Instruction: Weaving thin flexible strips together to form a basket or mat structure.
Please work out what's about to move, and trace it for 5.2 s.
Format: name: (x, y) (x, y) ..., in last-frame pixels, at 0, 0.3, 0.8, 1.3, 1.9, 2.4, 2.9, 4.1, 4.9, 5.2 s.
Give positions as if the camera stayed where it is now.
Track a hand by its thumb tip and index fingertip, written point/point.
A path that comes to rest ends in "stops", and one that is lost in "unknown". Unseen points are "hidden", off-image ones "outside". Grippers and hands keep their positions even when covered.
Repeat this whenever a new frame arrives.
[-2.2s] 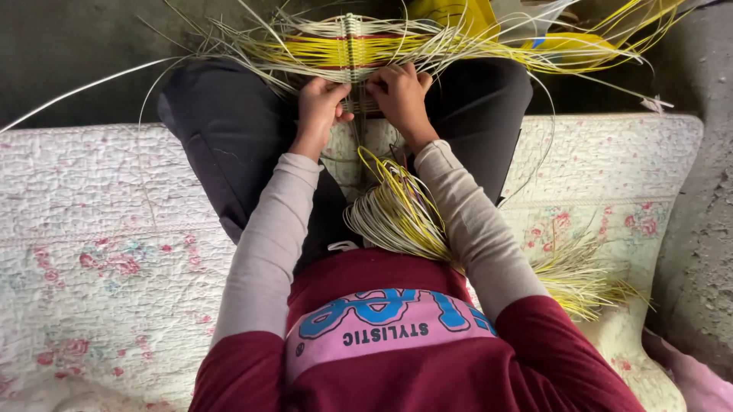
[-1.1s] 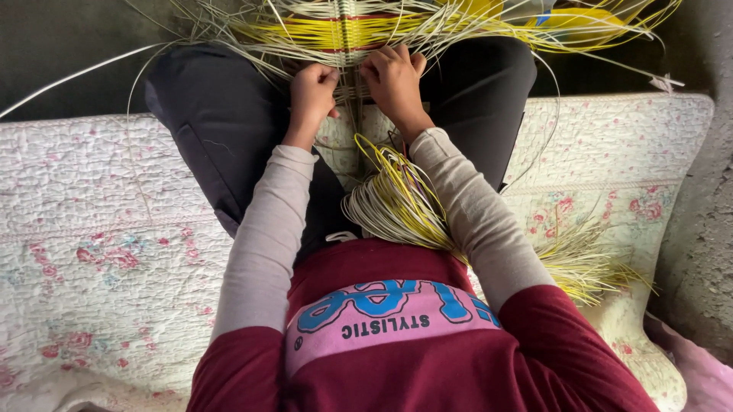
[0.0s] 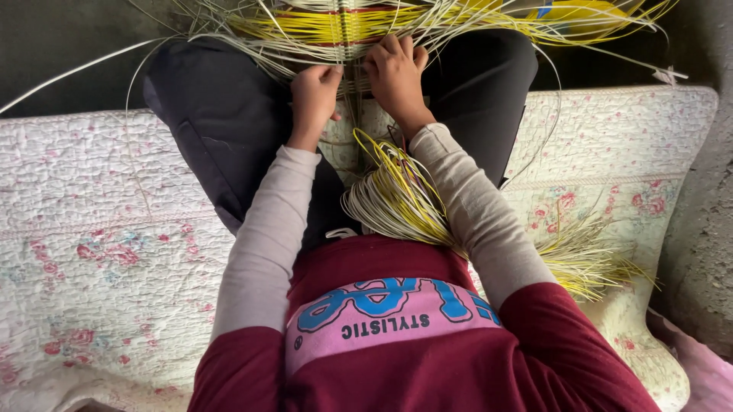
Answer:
long white weaving strip: (350, 66) (346, 63) (341, 64) (348, 65) (306, 64) (249, 65) outside (312, 114) (385, 72) (379, 77)
left hand: (339, 70)/(341, 76) (324, 65)/(327, 69) (305, 60)/(312, 58) (335, 68)/(337, 80) (271, 62)/(273, 61) (19, 90)/outside outside outside (351, 64)/(331, 89) (319, 60)/(325, 83)
right hand: (368, 64)/(371, 59) (370, 55)/(368, 42) (368, 68)/(366, 71) (366, 63)/(363, 68) (403, 36)/(402, 46) (463, 1)/(461, 2) outside (349, 172)/(350, 174) outside outside

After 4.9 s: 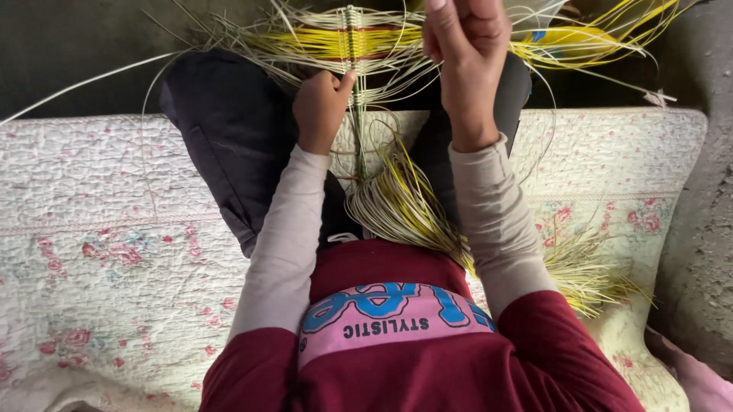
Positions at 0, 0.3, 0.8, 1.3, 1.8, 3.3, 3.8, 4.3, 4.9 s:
bundle of yellow and white strips: (412, 213) (412, 213) (412, 213) (412, 213) (412, 213) (422, 204) (489, 152) (522, 161) (517, 132)
long white weaving strip: (384, 80) (378, 85) (353, 90) (352, 92) (354, 91) hidden hidden hidden hidden
long white weaving strip: hidden hidden hidden hidden hidden (422, 191) (336, 140) (230, 79) (293, 158)
left hand: (352, 75)/(333, 98) (322, 70)/(327, 91) (295, 61)/(341, 82) (332, 84)/(338, 83) (339, 91)/(342, 93) (402, 185)/(406, 192) unknown
right hand: (435, 2)/outside outside (380, 82)/(372, 83) (375, 82)/(363, 82) (387, 79)/(371, 76) (393, 247)/(417, 140) (486, 140)/(503, 120) (510, 150)/(567, 122) (397, 179)/(406, 139)

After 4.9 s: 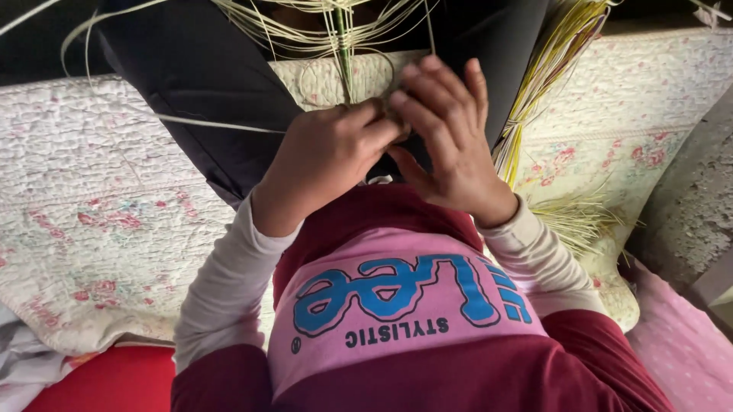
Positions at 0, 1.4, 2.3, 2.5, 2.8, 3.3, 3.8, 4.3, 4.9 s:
long white weaving strip: (246, 128) (390, 10) (357, 40) (356, 38) (360, 36) (362, 37) (360, 36) (357, 37) (354, 37)
left hand: (380, 134)/(390, 125) (164, 60)/(166, 53) (330, 35)/(335, 35) (326, 33)/(333, 22) (332, 26)/(344, 25) (343, 31)/(344, 39) (343, 33)/(344, 34) (341, 34)/(346, 31) (337, 37)/(346, 34)
right hand: (384, 143)/(393, 94) (672, 22)/outside (386, 39)/(387, 35) (389, 21)/(392, 20) (383, 23)/(387, 25) (386, 20)/(388, 17) (381, 22)/(382, 21) (375, 23)/(378, 18) (369, 25)/(373, 23)

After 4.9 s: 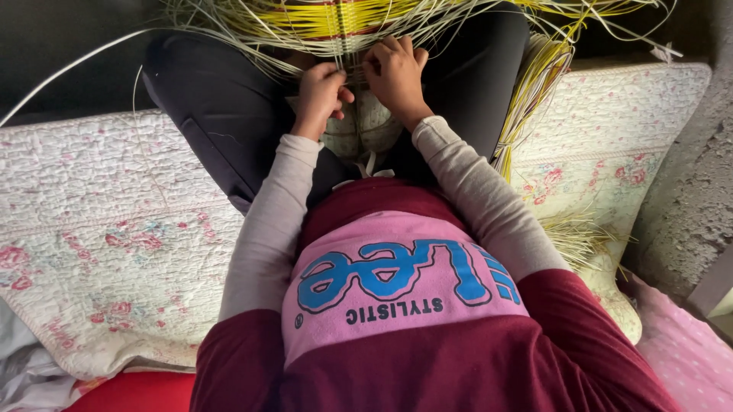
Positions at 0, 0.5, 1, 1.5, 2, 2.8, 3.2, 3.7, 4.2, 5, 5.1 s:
long white weaving strip: (355, 73) (354, 67) (353, 69) (353, 67) (354, 66) (352, 66) (352, 65) (352, 67) (353, 66) (333, 75) (318, 81)
left hand: (340, 73)/(348, 71) (342, 66)/(346, 75) (338, 68)/(346, 65) (341, 68)/(346, 72) (342, 65)/(334, 71) (338, 62)/(340, 67) (338, 56)/(335, 69) (332, 68)/(337, 74) (336, 68)/(333, 69) (291, 89)/(283, 89) (261, 109)/(252, 111)

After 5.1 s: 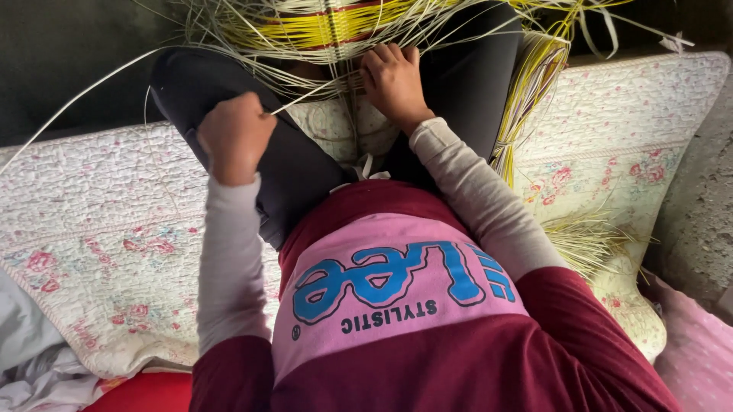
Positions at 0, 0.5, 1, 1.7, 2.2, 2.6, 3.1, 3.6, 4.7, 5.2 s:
long white weaving strip: (315, 92) (357, 86) (371, 81) (351, 114) (364, 85) (360, 89) (351, 94) (343, 90) (271, 70) (256, 97)
left hand: (261, 121)/(252, 123) (265, 97)/(253, 65) (331, 96)/(324, 81) (294, 81)/(305, 80) (312, 79)/(323, 78) (329, 78)/(338, 82) (326, 78)/(329, 81) (313, 96)/(319, 98) (240, 65)/(240, 59) (116, 118)/(110, 110)
right hand: (368, 67)/(370, 63) (473, 90)/(475, 87) (695, 55)/(688, 26) (375, 109)/(367, 94) (421, 73)/(423, 29) (388, 81)/(381, 75) (376, 82)/(368, 86) (378, 67)/(379, 75) unknown

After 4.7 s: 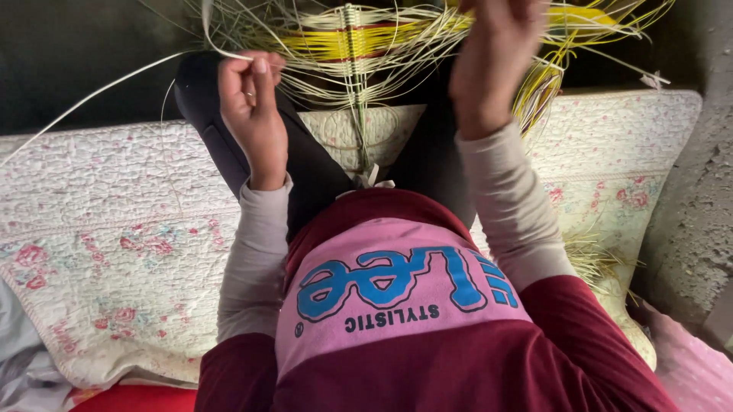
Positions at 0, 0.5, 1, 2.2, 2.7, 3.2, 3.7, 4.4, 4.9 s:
long white weaving strip: (292, 73) (275, 97) (336, 84) (397, 65) (351, 72) (352, 97) (381, 81) (403, 115) (422, 101)
left hand: (264, 66)/(264, 61) (138, 110)/(133, 103) (315, 60)/(321, 53) (389, 112)/(376, 75) (332, 26)/(357, 35) (304, 9)/(326, 14) unknown

